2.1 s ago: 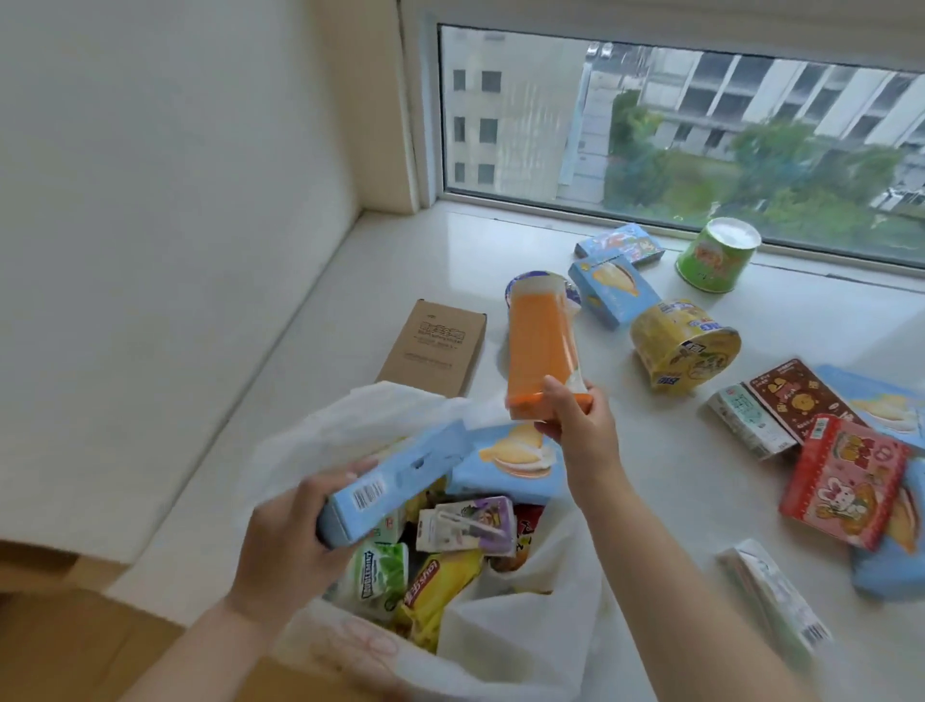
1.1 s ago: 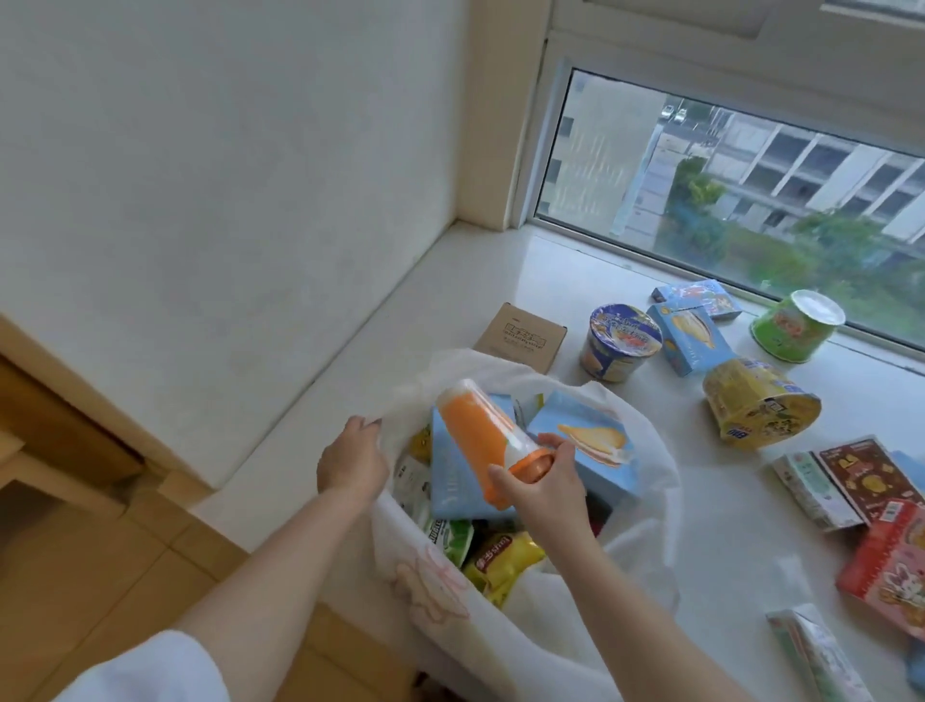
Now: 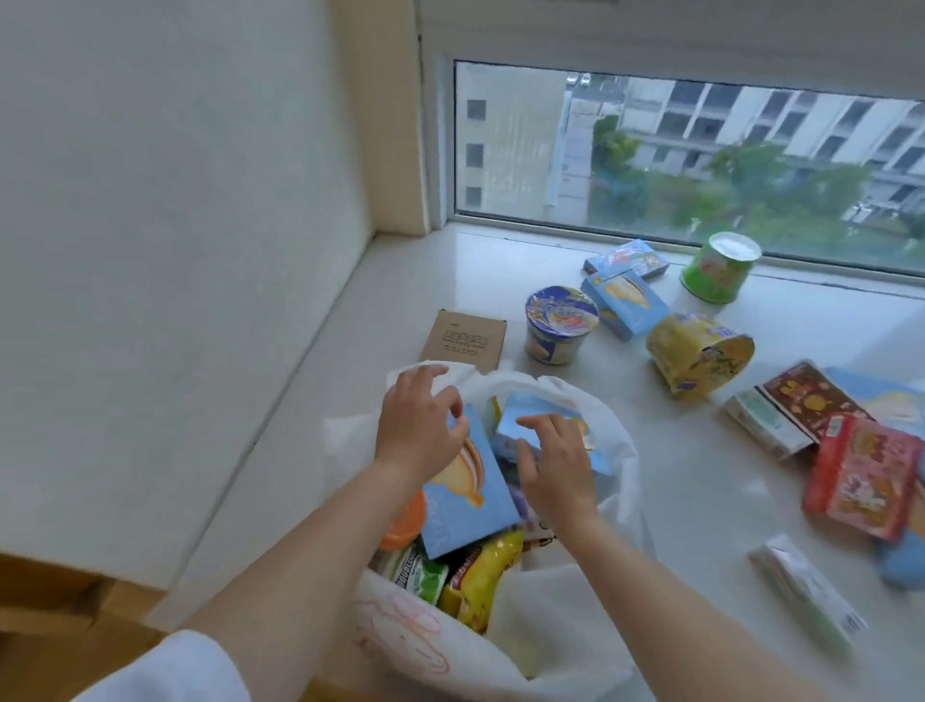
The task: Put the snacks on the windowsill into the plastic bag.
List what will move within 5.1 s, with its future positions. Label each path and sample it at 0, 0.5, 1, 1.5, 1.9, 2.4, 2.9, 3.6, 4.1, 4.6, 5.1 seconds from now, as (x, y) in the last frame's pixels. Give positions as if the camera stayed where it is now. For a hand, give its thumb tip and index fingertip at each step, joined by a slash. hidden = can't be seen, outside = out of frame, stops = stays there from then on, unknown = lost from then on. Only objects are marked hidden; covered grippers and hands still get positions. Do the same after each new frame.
white plastic bag: (491, 550) (491, 550) (491, 550) (491, 550) (491, 550) (491, 550) (491, 550) (491, 550) (491, 550) (489, 545) (516, 558)
white and green milk carton: (809, 591) (819, 554) (821, 611) (809, 497) (851, 435) (876, 452) (833, 446) (494, 479) (500, 532) (506, 590) (506, 590)
pink and red rabbit snack box: (863, 475) (863, 475) (863, 475) (863, 475) (851, 465) (836, 472) (757, 447) (463, 460) (455, 466) (466, 481) (466, 481)
light blue biscuit box: (905, 547) (905, 547) (905, 547) (884, 513) (883, 498) (868, 480) (786, 426) (569, 434) (543, 472) (541, 491) (540, 525)
left hand: (462, 421)/(456, 419) (732, 460)/(731, 443) (785, 588)/(811, 575) (818, 491)/(796, 494) (853, 430)/(835, 434) (880, 447)/(869, 450) (836, 433)/(794, 429) (503, 459)/(475, 466) (572, 477)/(549, 414) (553, 474)/(559, 415) (567, 500)/(586, 442)
right hand: (528, 438)/(524, 428) (805, 548)/(812, 534) (921, 556)/outside outside outside outside (849, 445)/(869, 421) (600, 457)/(615, 425) (548, 534)/(553, 480) (690, 550)/(675, 538) (739, 456)/(696, 463)

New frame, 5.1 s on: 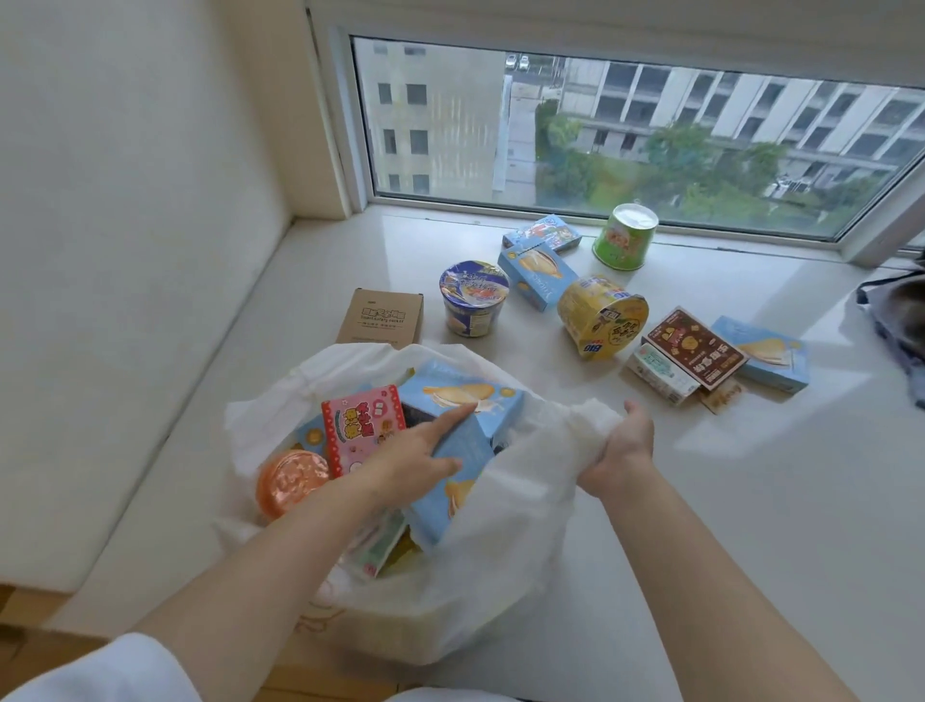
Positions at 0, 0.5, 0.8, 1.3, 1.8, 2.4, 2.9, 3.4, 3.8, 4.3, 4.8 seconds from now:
white plastic bag: (419, 514) (421, 512) (433, 490) (447, 468) (516, 362) (516, 362) (516, 362) (516, 362) (446, 485) (428, 507) (426, 503)
light blue biscuit box: (451, 485) (496, 475) (461, 503) (477, 523) (477, 523) (477, 523) (477, 523) (477, 523) (477, 523) hidden hidden
blue instant noodle cup: (474, 298) (474, 298) (474, 298) (474, 298) (479, 289) (491, 306) (518, 299) (538, 235) (480, 295) (476, 406) (516, 439)
yellow instant noodle cup: (603, 317) (603, 317) (603, 317) (603, 317) (598, 312) (600, 343) (572, 340) (570, 329) (583, 304) (595, 334) (618, 347)
left hand: (460, 454)/(477, 400) (483, 493)/(501, 443) (491, 449)/(485, 429) (514, 339)/(515, 335) (510, 306)/(494, 264) (503, 300)/(461, 291) (503, 300)/(515, 311) (514, 254)/(487, 239) (466, 323)/(419, 274) (471, 419)/(447, 356) (517, 482)/(511, 404)
right hand: (609, 399)/(573, 408) (577, 411)/(574, 426) (610, 369)/(610, 372) (583, 359)/(585, 365) (583, 328)/(568, 284) (571, 324)/(586, 282) (549, 312)/(596, 309) (587, 294)/(576, 323) (602, 310)/(597, 324) (618, 351)/(593, 347) (655, 370)/(611, 382)

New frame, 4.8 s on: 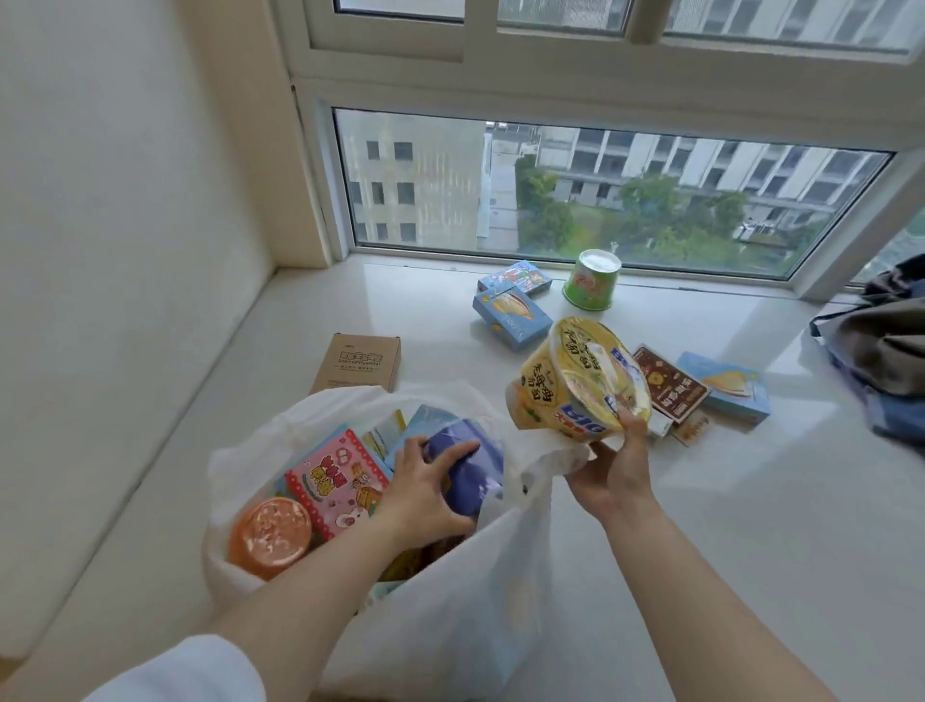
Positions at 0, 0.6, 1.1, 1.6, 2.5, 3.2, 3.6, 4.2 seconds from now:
white plastic bag: (397, 543) (400, 551) (357, 529) (371, 513) (420, 526) (464, 469) (458, 484) (437, 505)
blue instant noodle cup: (465, 468) (500, 451) stops
yellow instant noodle cup: (578, 381) (431, 352) (352, 491) (295, 436) (427, 440) stops
left hand: (484, 516)/(478, 439) (295, 454)/(271, 411) (265, 342)/(289, 358) (251, 336)/(267, 361) (298, 348)/(317, 364) (222, 287)/(245, 284) (329, 332)/(323, 284) (493, 289)/(489, 278)
right hand: (608, 401)/(573, 415) (443, 362)/(493, 335) (341, 518)/(339, 418) (260, 504)/(294, 394) (507, 474)/(557, 442) (615, 361)/(619, 365) (590, 361)/(599, 372) (556, 305)/(564, 313)

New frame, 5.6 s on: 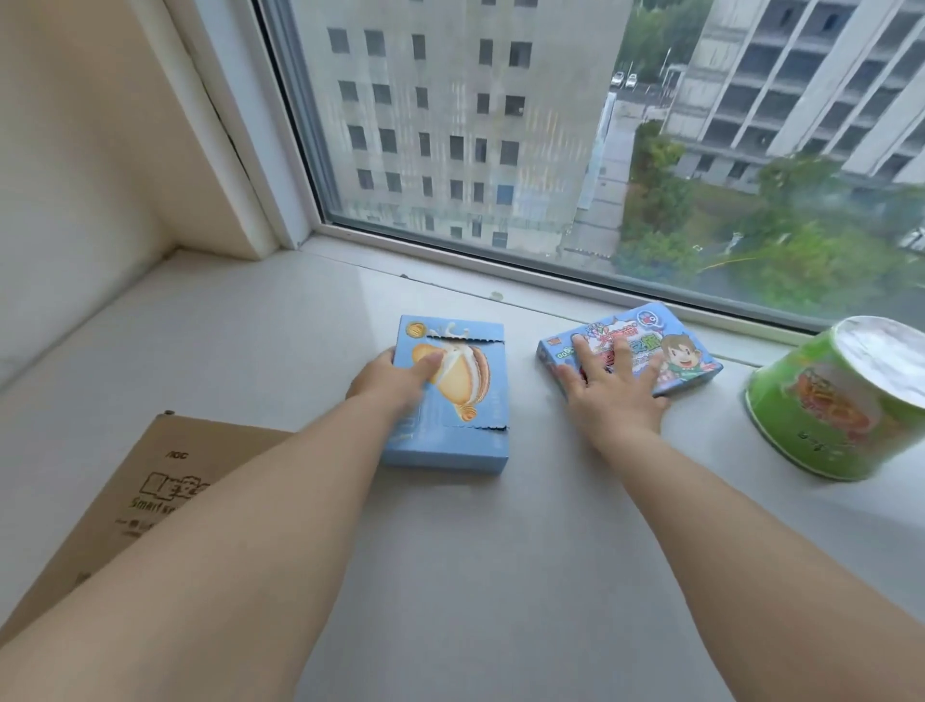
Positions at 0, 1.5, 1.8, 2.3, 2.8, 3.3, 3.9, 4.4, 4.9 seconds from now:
light blue biscuit box: (448, 391) (470, 486) outside hidden hidden hidden hidden hidden hidden
blue cartoon candy box: (630, 353) (608, 501) hidden hidden hidden hidden hidden hidden hidden
left hand: (435, 349)/(422, 361) (452, 435)/(417, 442) unknown
right hand: (564, 363)/(577, 332) (590, 532)/(613, 538) unknown

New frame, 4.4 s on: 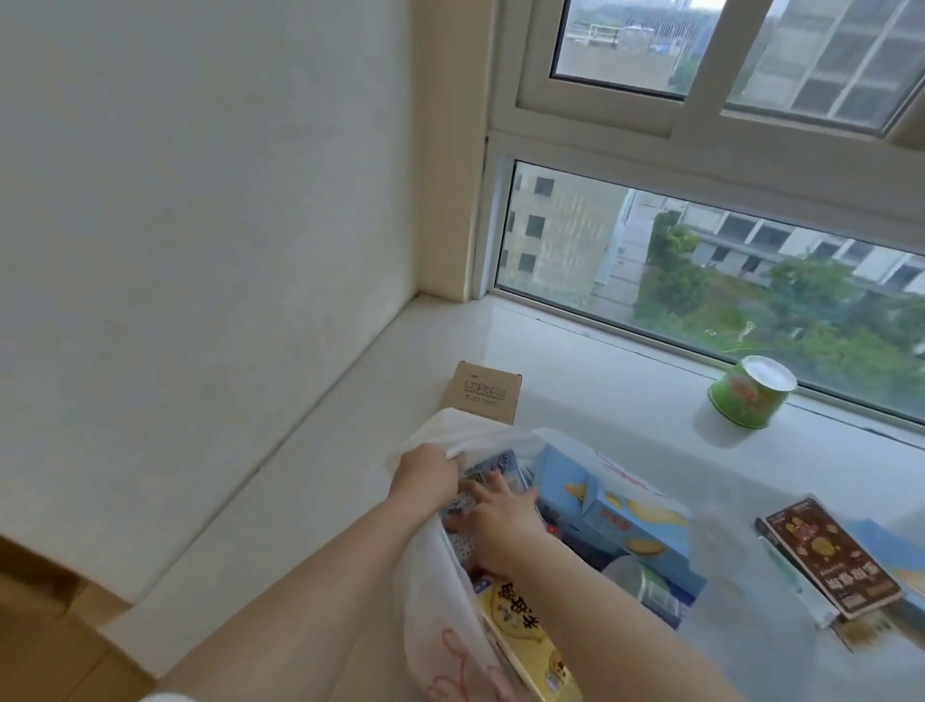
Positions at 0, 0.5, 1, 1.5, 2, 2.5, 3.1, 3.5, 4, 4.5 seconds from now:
white plastic bag: (549, 579) (522, 561) stops
blue cartoon candy box: (488, 492) (514, 509) stops
white and green milk carton: (798, 583) (798, 583) (798, 583) (797, 590) (735, 587) (679, 551) (730, 549) (798, 452) (567, 481) (573, 568)
brown biscuit box with small packet: (830, 556) (830, 556) (830, 556) (808, 552) (780, 560) (752, 580) (799, 560) (866, 451) (632, 464) (623, 491)
left hand: (446, 451)/(444, 461) (577, 448)/(570, 427) (846, 525)/(833, 501) (794, 596)/(807, 573) (766, 612)/(728, 566) (719, 557)/(661, 545) (772, 548)/(739, 559) (869, 463)/(799, 461) (593, 489)/(557, 440) (585, 539)/(578, 525)
right hand: (462, 561)/(441, 522) (619, 470)/(610, 469) (902, 591)/(879, 586) (892, 593)/(908, 587) (824, 571)/(845, 589) (810, 591)/(815, 581) (845, 572)/(842, 580) outside/(895, 482) (663, 513)/(689, 500) (648, 536)/(680, 509)

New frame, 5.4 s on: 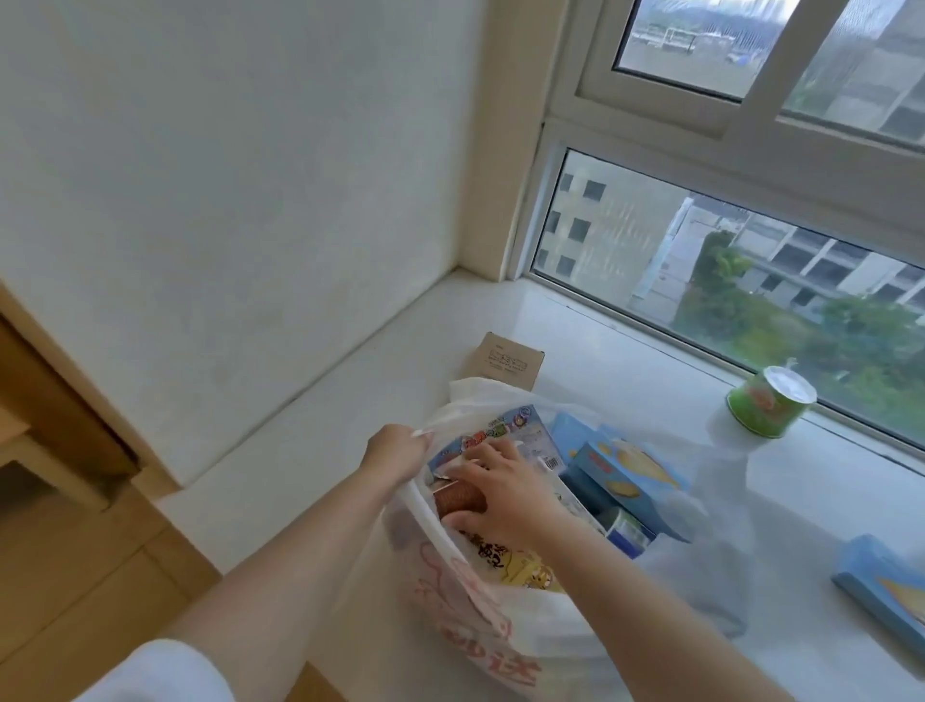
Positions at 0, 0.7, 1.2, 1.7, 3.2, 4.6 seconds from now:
white plastic bag: (556, 543) (526, 550) stops
brown biscuit box with small packet: (460, 499) (480, 483) stops
brown cardboard box: (504, 362) (504, 362) (503, 376) (505, 393) (753, 506) (764, 431)
light blue biscuit box: (885, 591) (885, 591) (885, 591) hidden (875, 599) (796, 495)
left hand: (426, 431)/(421, 452) (516, 372)/(498, 344) (487, 363)/(474, 355) (513, 356)/(495, 381) (802, 499)/(763, 478) (829, 457)/(786, 422)
right hand: (448, 509)/(443, 461) (559, 374)/(551, 374) (565, 388)/(559, 394) (544, 406)/(534, 410) (888, 628)/(908, 560) (835, 498)/(819, 475)

